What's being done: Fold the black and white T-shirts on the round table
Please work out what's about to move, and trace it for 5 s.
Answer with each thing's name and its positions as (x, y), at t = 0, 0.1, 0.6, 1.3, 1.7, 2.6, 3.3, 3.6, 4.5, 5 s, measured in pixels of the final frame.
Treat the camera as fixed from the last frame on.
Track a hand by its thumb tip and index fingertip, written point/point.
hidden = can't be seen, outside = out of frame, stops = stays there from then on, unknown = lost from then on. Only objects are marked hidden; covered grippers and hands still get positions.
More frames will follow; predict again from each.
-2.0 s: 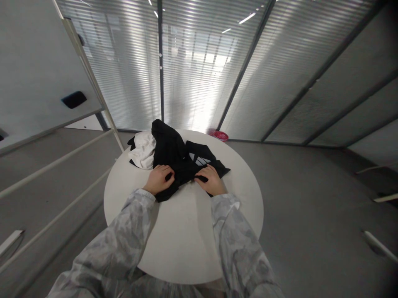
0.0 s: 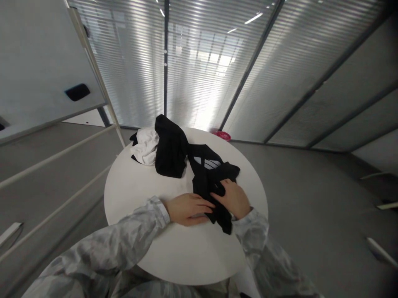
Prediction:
black Nike T-shirt: (210, 180) (211, 182) (214, 182) (207, 213) (205, 216) (201, 206) (204, 199) stops
left hand: (206, 219)/(215, 216) (205, 210)/(212, 208) (204, 186)/(204, 175) (218, 199)/(221, 185) (192, 181)/(192, 178) (174, 159)/(170, 151) (175, 137)/(175, 130) (188, 171)/(192, 167) (191, 149)/(187, 145) (192, 141)/(192, 136)
right hand: (214, 191)/(217, 186) (219, 193)/(218, 189) (235, 195)/(226, 191) (230, 176)/(228, 166) (233, 176)/(233, 173) (229, 171)/(229, 170) (233, 161)/(239, 155) (237, 167)/(237, 167) (226, 160)/(227, 159) (228, 151)/(227, 145)

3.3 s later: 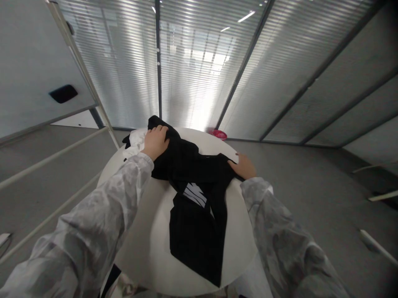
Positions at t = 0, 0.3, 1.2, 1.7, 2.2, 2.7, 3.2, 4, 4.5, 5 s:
black Nike T-shirt: (200, 200) (200, 201) (200, 200) (200, 198) (200, 198) (202, 198) (201, 198) (200, 196) (197, 199) (196, 208)
left hand: (169, 138)/(168, 131) (183, 173)/(187, 168) (186, 150)/(181, 145) (186, 142)/(187, 137) (187, 183)/(191, 171) (180, 183)/(188, 172) (184, 197)/(187, 195) (181, 210)/(186, 198) (171, 198)/(175, 198) (172, 193)/(167, 196)
right hand: (229, 160)/(234, 154) (233, 166)/(233, 166) (222, 159)/(223, 158) (224, 151)/(223, 144) unknown

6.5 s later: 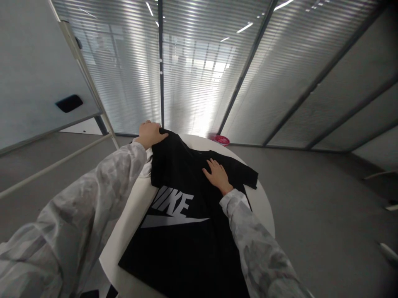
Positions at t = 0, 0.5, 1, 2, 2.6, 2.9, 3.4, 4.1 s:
black Nike T-shirt: (194, 217) (195, 214) (194, 216) (196, 217) (202, 215) (209, 217) stops
left hand: (166, 135)/(161, 131) (164, 128)/(160, 126) (162, 128)/(160, 124) (172, 191)/(167, 185) (176, 198)/(177, 186) (185, 225)/(196, 205) (196, 270)/(209, 243) (194, 238)/(200, 209)
right hand: (204, 169)/(207, 160) (211, 166)/(213, 158) (206, 170)/(206, 162) (207, 166)/(209, 163) (218, 155)/(216, 154) (223, 151)/(225, 147) (220, 157)/(222, 148) (202, 164)/(204, 155)

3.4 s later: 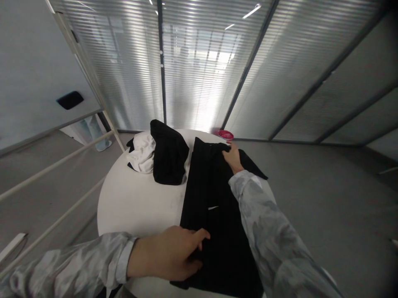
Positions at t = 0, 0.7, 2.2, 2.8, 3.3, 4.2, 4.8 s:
black Nike T-shirt: (215, 211) (214, 212) (209, 207) (210, 208) (208, 207) (213, 207) (213, 203)
left hand: (198, 268)/(212, 241) (196, 236)/(203, 206) (194, 198)/(193, 192) (194, 197)/(187, 197) (194, 199)/(187, 197) (193, 198)/(189, 197) (194, 198)/(199, 182)
right hand: (224, 152)/(226, 144) (205, 160)/(207, 151) (192, 149)/(192, 144) (204, 153)/(208, 146) (196, 146)/(191, 142) (228, 156)/(235, 149) (227, 153)/(230, 149)

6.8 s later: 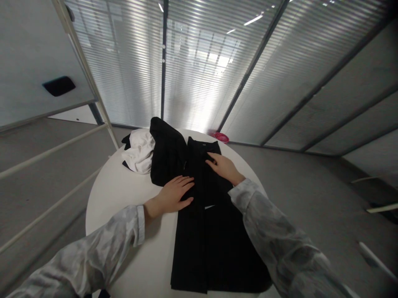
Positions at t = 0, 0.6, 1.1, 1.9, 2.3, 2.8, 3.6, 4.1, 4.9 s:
right hand: (207, 160)/(206, 154) (203, 156)/(202, 142) (215, 166)/(213, 162) (229, 227)/(234, 219) (225, 254)/(222, 250) (243, 289)/(244, 279) (213, 180)/(213, 174) (204, 153)/(203, 153) (205, 167)/(209, 157)

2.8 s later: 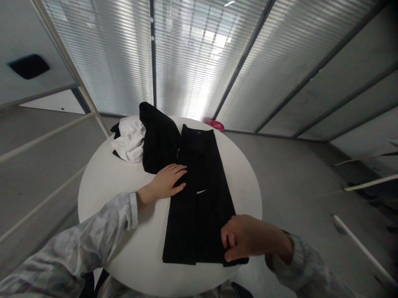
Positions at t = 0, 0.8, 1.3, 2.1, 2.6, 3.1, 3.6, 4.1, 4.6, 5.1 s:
black Nike T-shirt: (201, 192) (200, 191) (198, 191) (198, 192) (199, 187) (193, 186) (192, 187) (194, 186) (201, 183) (201, 183)
left hand: (185, 185)/(190, 173) (185, 185)/(190, 173) (185, 185)/(189, 173) (185, 186)/(189, 173) (186, 186)/(189, 172) (185, 186)/(189, 173) (185, 186)/(188, 172) (185, 186)/(189, 173) (190, 184)/(190, 173) (196, 183)/(198, 166)
right hand: (229, 258)/(230, 251) (205, 166)/(206, 161) (197, 140)/(196, 141) (198, 154)/(202, 144) (197, 142)/(196, 140) (196, 133)/(194, 134) (192, 132)/(195, 126) (195, 143)/(197, 134) (206, 166)/(207, 153) (202, 160)/(207, 148)

